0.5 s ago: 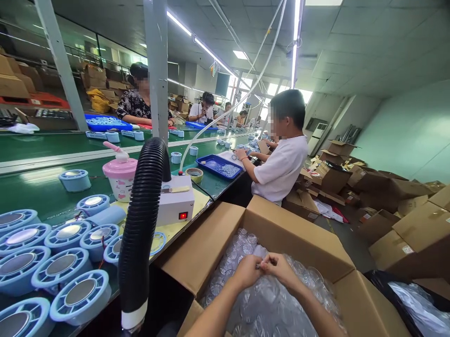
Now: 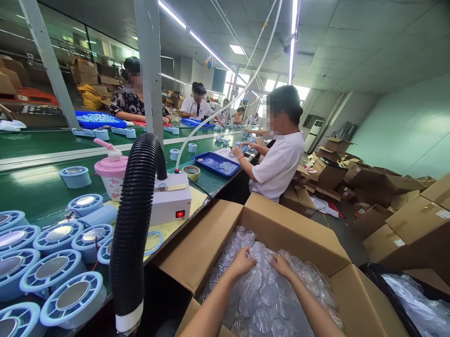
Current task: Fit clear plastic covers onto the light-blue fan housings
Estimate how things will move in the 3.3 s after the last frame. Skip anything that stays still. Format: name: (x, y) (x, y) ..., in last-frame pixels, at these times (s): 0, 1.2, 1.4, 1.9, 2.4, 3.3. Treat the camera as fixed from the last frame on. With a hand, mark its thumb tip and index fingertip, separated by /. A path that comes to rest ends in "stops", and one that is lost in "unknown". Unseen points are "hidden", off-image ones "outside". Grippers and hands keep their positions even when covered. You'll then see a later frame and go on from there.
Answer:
thin translucent plastic sheet: (261, 270) (255, 264) (261, 261) (263, 269) (255, 264) (282, 281)
left hand: (258, 253)/(256, 254) (251, 238)/(251, 240) (249, 239)/(247, 238) (262, 246)/(261, 248) (260, 244)/(258, 243) unknown
right hand: (268, 247)/(268, 249) (259, 240)/(260, 245) (267, 238)/(268, 243) (259, 238)/(258, 244) (250, 249)/(250, 247) (302, 262)/(302, 265)

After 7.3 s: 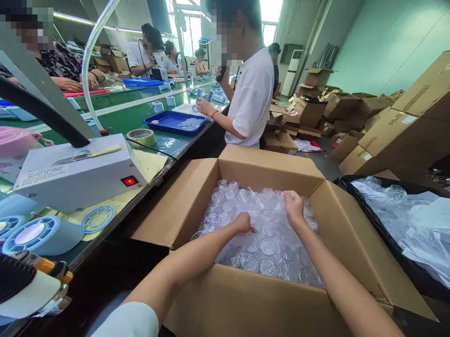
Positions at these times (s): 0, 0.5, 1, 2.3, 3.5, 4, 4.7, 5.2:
thin translucent plastic sheet: (271, 223) (257, 212) (258, 214) (271, 226) (255, 229) (275, 217) (261, 236) (269, 233)
left hand: (254, 220)/(251, 217) (252, 198)/(251, 199) (250, 200)/(248, 200) (247, 214)/(242, 215) (240, 230)/(234, 229) (238, 215)/(236, 217) (239, 230)/(234, 230) (241, 230)/(237, 230)
right hand: (284, 188)/(282, 191) (266, 198)/(266, 198) (265, 198)/(267, 202) (285, 222)/(285, 224) (263, 207)/(265, 208) (306, 196)/(305, 199) (270, 224)/(272, 227) (287, 224)/(292, 230)

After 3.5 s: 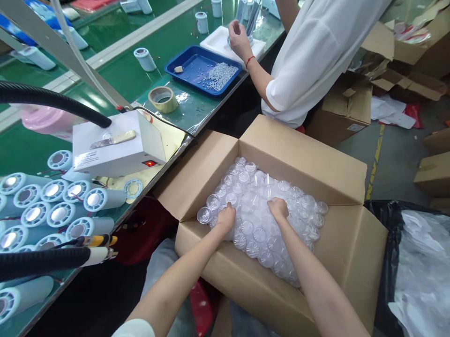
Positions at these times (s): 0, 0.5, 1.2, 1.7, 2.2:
thin translucent plastic sheet: (253, 215) (273, 220) (255, 225) (262, 228) (259, 237)
right hand: (269, 199)/(271, 199) (315, 215)/(314, 214) (268, 216)/(270, 218) (282, 228)/(284, 232) (274, 241)/(275, 247)

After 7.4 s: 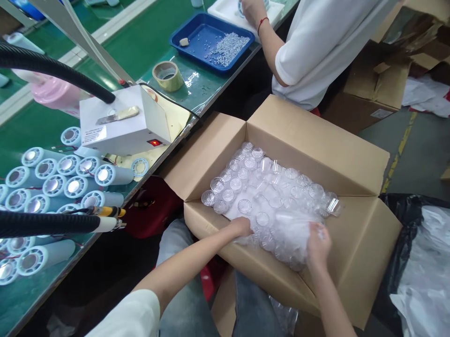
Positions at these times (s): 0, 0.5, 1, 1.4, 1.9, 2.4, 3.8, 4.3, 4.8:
thin translucent plastic sheet: (290, 232) (287, 264) (259, 259) (300, 274) (312, 289) (260, 271) hidden hidden hidden
clear plastic cover: hidden hidden hidden hidden hidden hidden hidden (231, 203) (261, 218)
right hand: (310, 222)/(308, 226) (291, 246)/(292, 240) (275, 238)/(272, 241) (301, 247)/(306, 254) (309, 259)/(312, 249) (263, 245)/(264, 220) unknown

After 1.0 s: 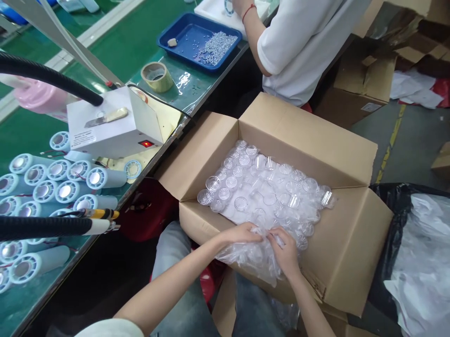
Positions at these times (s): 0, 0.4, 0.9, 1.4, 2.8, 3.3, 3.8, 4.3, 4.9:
thin translucent plastic sheet: (255, 255) (295, 267) (307, 280) (256, 265) hidden hidden hidden hidden hidden
clear plastic cover: hidden hidden hidden hidden hidden (227, 202) (255, 214) (268, 230) hidden
left hand: (265, 237)/(261, 240) (273, 222)/(270, 217) (258, 207)/(256, 201) unknown
right hand: (270, 233)/(267, 236) (296, 240)/(301, 247) (304, 252)/(306, 242) (257, 240)/(258, 216) unknown

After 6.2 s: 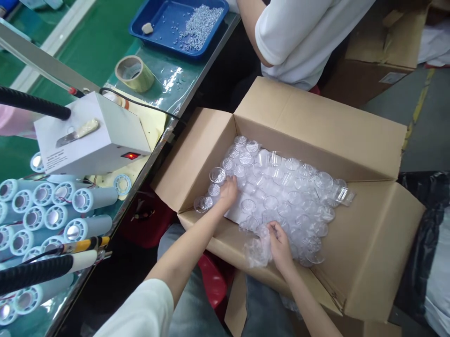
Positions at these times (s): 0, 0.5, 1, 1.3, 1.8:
clear plastic cover: hidden (236, 205) (225, 206) (233, 213) hidden
left hand: (241, 188)/(237, 181) (235, 193)/(234, 192) (224, 196)/(227, 198) (230, 194)/(231, 195) (238, 177)/(238, 178)
right hand: (267, 224)/(264, 232) (252, 188)/(258, 178) (233, 216)/(233, 194) (227, 218)/(228, 223) (250, 176)/(255, 171)

